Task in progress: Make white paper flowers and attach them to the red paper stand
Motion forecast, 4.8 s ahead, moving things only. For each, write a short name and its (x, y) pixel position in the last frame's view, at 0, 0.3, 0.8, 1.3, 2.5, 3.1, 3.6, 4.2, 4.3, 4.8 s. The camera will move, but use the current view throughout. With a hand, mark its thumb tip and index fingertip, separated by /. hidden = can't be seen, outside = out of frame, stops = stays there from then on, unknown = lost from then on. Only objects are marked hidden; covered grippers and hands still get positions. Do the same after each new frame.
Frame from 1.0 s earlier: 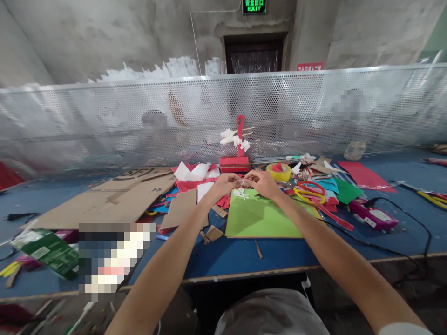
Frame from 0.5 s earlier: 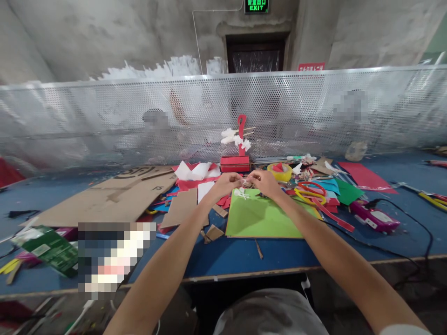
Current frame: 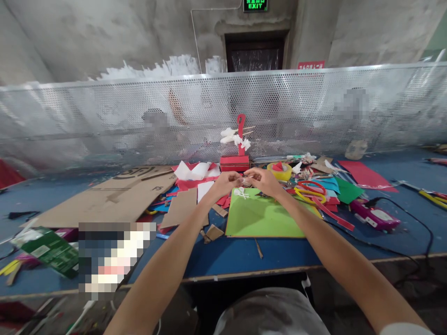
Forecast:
small twisted white paper piece: (242, 179) (243, 180) (243, 180) (244, 180) (244, 178) (244, 179) (244, 179) (243, 182) (242, 183) (239, 191)
left hand: (246, 181)/(244, 182) (245, 181)/(244, 182) (245, 181)/(243, 183) (243, 182)/(243, 183) (245, 180)/(243, 182) (243, 180)/(241, 181) (242, 180)/(241, 181) (244, 184)/(243, 184) (242, 184)/(242, 184) (234, 194)/(235, 193)
right hand: (246, 178)/(246, 180) (247, 177)/(247, 180) (245, 179)/(246, 182) (247, 181)/(246, 180) (248, 174)/(252, 182) (248, 178)/(248, 179) (249, 178)/(248, 179) (247, 177)/(251, 184) stops

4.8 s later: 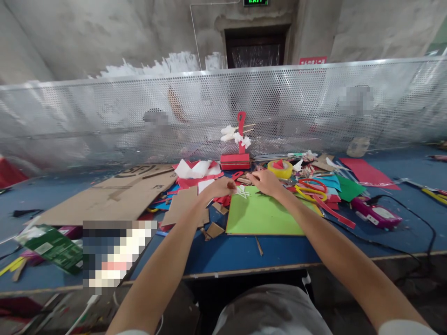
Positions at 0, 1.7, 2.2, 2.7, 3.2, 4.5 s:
white tissue paper strip: hidden (219, 189) (235, 173) (244, 176) stops
left hand: (235, 192)/(236, 191) (217, 189)/(216, 188) (236, 174)/(231, 169) (244, 178)/(241, 177) stops
right hand: (247, 175)/(254, 184) (246, 177)/(254, 186) (243, 178)/(245, 180) stops

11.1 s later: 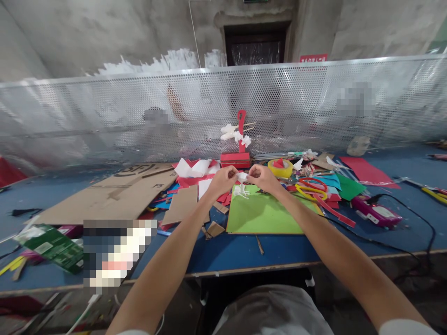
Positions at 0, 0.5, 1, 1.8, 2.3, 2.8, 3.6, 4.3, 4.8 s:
white tissue paper strip: (242, 178) (248, 173) (249, 166) (242, 179) (241, 181) (243, 182) (246, 181) (248, 180) (250, 173)
torn white tissue paper scrap: hidden (219, 171) (216, 184) hidden hidden hidden hidden hidden hidden
left hand: (236, 176)/(239, 176) (213, 169)/(213, 168) (216, 189)/(216, 187) (242, 179)/(243, 176) (240, 181)/(242, 175) (241, 182)/(241, 184) (245, 189)/(243, 188) (246, 187)/(245, 185) (248, 186)/(251, 182)
right hand: (247, 178)/(250, 176) (255, 171)/(255, 171) (254, 167)/(255, 167) (244, 180)/(245, 177) (244, 183)/(244, 179) (243, 185)/(246, 180) (245, 182)/(244, 181) (249, 175)/(249, 177) (249, 177)/(249, 176)

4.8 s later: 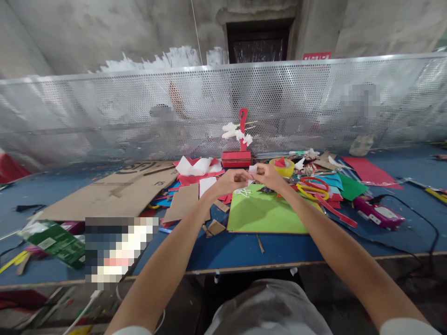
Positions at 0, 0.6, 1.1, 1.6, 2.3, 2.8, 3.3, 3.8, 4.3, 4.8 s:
white tissue paper strip: (251, 172) (246, 177) (243, 179) (243, 178) (243, 177) (243, 177) (243, 177) (244, 180) stops
left hand: (249, 185)/(252, 181) (246, 176)/(245, 175) (245, 174)/(245, 170) (242, 173)/(243, 172) (242, 174)/(244, 172) (241, 174)/(245, 174) (242, 173)/(244, 174) (241, 177)/(245, 176) (241, 180)/(245, 180) (240, 182)/(245, 181)
right hand: (250, 175)/(250, 175) (250, 176)/(247, 171) (245, 181)/(245, 173) (247, 183)/(245, 177) (245, 180)/(246, 181) (245, 180)/(244, 181) (245, 181)/(245, 181) (247, 182)/(247, 183) stops

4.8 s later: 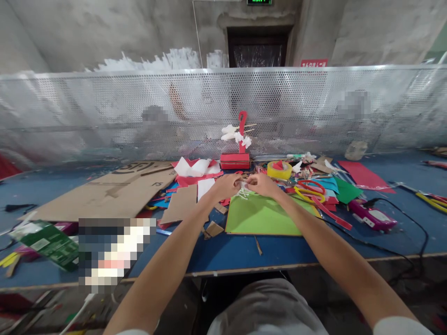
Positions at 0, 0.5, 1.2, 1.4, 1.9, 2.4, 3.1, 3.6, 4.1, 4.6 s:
right hand: (246, 186)/(246, 187) (243, 189)/(243, 179) (246, 185)/(242, 183) (244, 183)/(243, 183) (245, 179)/(243, 180) (246, 178)/(246, 179) (247, 175)/(249, 182) (249, 174)/(251, 181) (245, 180)/(246, 180) (246, 177)/(247, 182)

